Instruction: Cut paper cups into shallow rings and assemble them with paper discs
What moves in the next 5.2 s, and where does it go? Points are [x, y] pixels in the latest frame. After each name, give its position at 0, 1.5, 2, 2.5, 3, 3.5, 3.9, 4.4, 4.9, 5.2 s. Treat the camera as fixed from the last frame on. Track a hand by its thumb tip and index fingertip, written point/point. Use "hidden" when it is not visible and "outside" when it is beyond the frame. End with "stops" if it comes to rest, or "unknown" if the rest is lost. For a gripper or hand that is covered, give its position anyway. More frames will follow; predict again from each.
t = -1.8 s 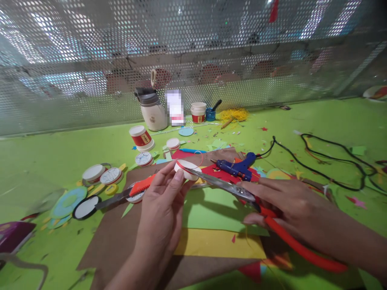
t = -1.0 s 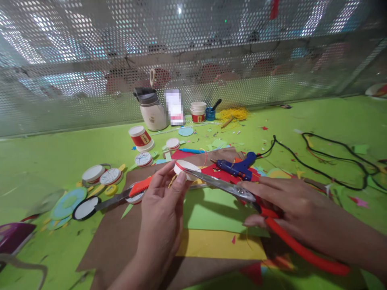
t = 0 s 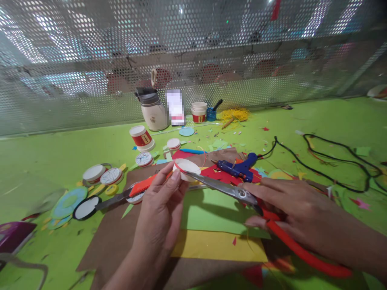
right hand: [254, 221]/[244, 194] [256, 221]/[245, 193] [253, 222]/[242, 194] [253, 220]/[242, 196] [255, 220]/[242, 196] [262, 220]/[244, 196] [264, 216]/[244, 196] [264, 211]/[244, 196] [255, 216]/[243, 196] [254, 217]/[243, 195]

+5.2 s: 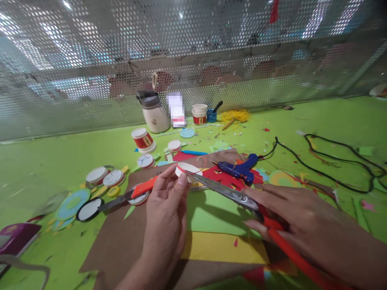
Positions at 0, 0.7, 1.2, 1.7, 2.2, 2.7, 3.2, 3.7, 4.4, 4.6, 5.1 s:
shallow white paper cup ring with red rim: [189, 172] [188, 172] [191, 172] [190, 172] [191, 174] [191, 174] [191, 174] [188, 173] [208, 181] [209, 182] [201, 181]
large scissors with red and yellow handles: [250, 203] [250, 203] [251, 203] [251, 204] [250, 202] [250, 204] [255, 174] [246, 174] [238, 170] [237, 172] [246, 166]
left hand: [185, 173]/[179, 164] [186, 173]/[177, 164] [192, 176]/[181, 165] [191, 176]/[181, 167] [194, 176]/[184, 166] [195, 177]/[184, 166] [186, 174]/[179, 162] [181, 171]/[186, 167] [200, 175]/[214, 166] [197, 178]/[213, 167] [193, 177]/[201, 162]
right hand: [255, 218]/[243, 196] [258, 213]/[244, 197] [256, 218]/[244, 198] [270, 211]/[244, 197] [252, 220]/[242, 197] [260, 220]/[245, 199] [258, 182]/[248, 172] [257, 181]/[242, 169] [236, 202]/[226, 171] [228, 203]/[223, 171] [237, 186]/[232, 166]

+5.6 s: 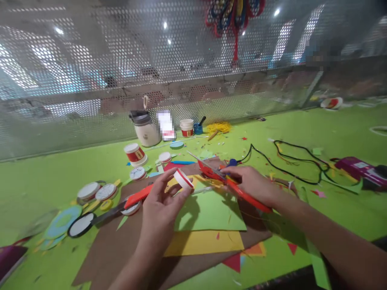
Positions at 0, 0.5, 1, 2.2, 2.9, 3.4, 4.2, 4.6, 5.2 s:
shallow white paper cup ring with red rim: [184, 180] [184, 180] [180, 181] [174, 181] [173, 177] [170, 176] [168, 176] [167, 179] [164, 182]
large scissors with red and yellow handles: [221, 178] [217, 182] [224, 182] [231, 195] [232, 201] [233, 203] [237, 196] [238, 199] [243, 208]
left hand: [189, 187]/[177, 170] [188, 188]/[177, 171] [185, 189]/[171, 168] [169, 177]/[182, 178] [164, 176]/[175, 165] [161, 181]/[171, 165] [171, 184]/[165, 165] [169, 190]/[165, 165] [164, 192]/[168, 166]
right hand: [224, 188]/[218, 175] [226, 193]/[214, 183] [231, 199]/[217, 184] [231, 210]/[219, 203] [236, 223]/[221, 213] [231, 229]/[225, 216] [236, 220]/[221, 201] [237, 227]/[226, 207] [242, 242]/[224, 207]

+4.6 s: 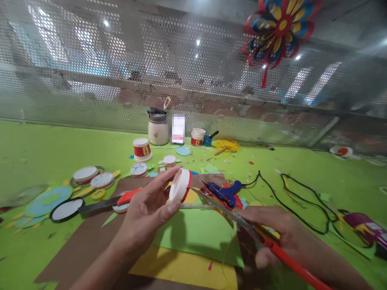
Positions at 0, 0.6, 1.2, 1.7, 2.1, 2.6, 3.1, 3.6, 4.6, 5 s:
large scissors with red and yellow handles: [249, 229] [252, 241] [248, 239] [246, 235] [246, 237] [249, 237] [250, 238] [249, 238] [245, 233] [252, 231]
left hand: [182, 199]/[180, 170] [176, 199]/[184, 172] [181, 196]/[184, 173] [183, 195]/[184, 174] [184, 196]/[185, 175] [185, 196]/[187, 177] [182, 199]/[188, 178] [182, 199]/[188, 178] [176, 190]/[180, 174] [176, 192]/[183, 174]
right hand: [247, 264]/[231, 234] [251, 285]/[228, 233] [245, 275]/[226, 224] [244, 273]/[227, 221] [243, 282]/[227, 226] [243, 276]/[231, 224] [243, 265]/[230, 226] [242, 262]/[229, 225] [244, 274]/[228, 226] [252, 273]/[227, 234]

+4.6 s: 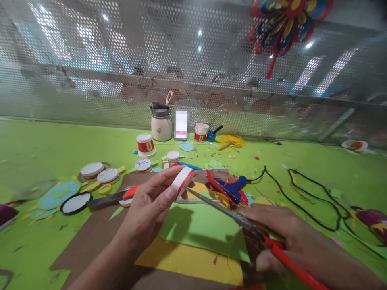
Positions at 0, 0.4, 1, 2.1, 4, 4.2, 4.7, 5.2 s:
large scissors with red and yellow handles: [251, 228] [258, 227] [259, 228] [250, 224] hidden [249, 224] [254, 226] [250, 224]
right hand: [249, 269]/[233, 221] [259, 269]/[232, 229] [269, 268]/[242, 239] [275, 265]/[236, 244] unknown

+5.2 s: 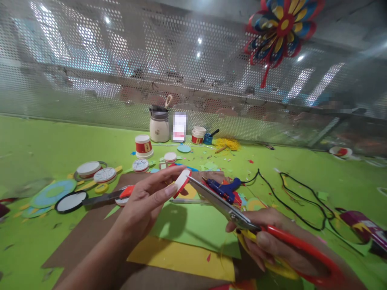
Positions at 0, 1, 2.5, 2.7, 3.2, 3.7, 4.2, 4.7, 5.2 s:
large scissors with red and yellow handles: [242, 222] [241, 221] [235, 220] [234, 222] [233, 224] [235, 222] [237, 225] [237, 222] [241, 212]
left hand: [179, 186]/[184, 169] [178, 182]/[178, 162] [186, 192]/[183, 164] [185, 193]/[182, 164] [185, 190]/[178, 164] [186, 190]/[181, 164] [186, 190]/[181, 164] [186, 191]/[181, 165] [182, 185]/[182, 163]
right hand: [257, 241]/[230, 225] [246, 244]/[223, 228] [235, 243]/[228, 211] [235, 242]/[227, 213] [233, 242]/[225, 214] [236, 236]/[228, 212] [235, 242]/[227, 214] [234, 235]/[228, 213] [236, 229]/[232, 209]

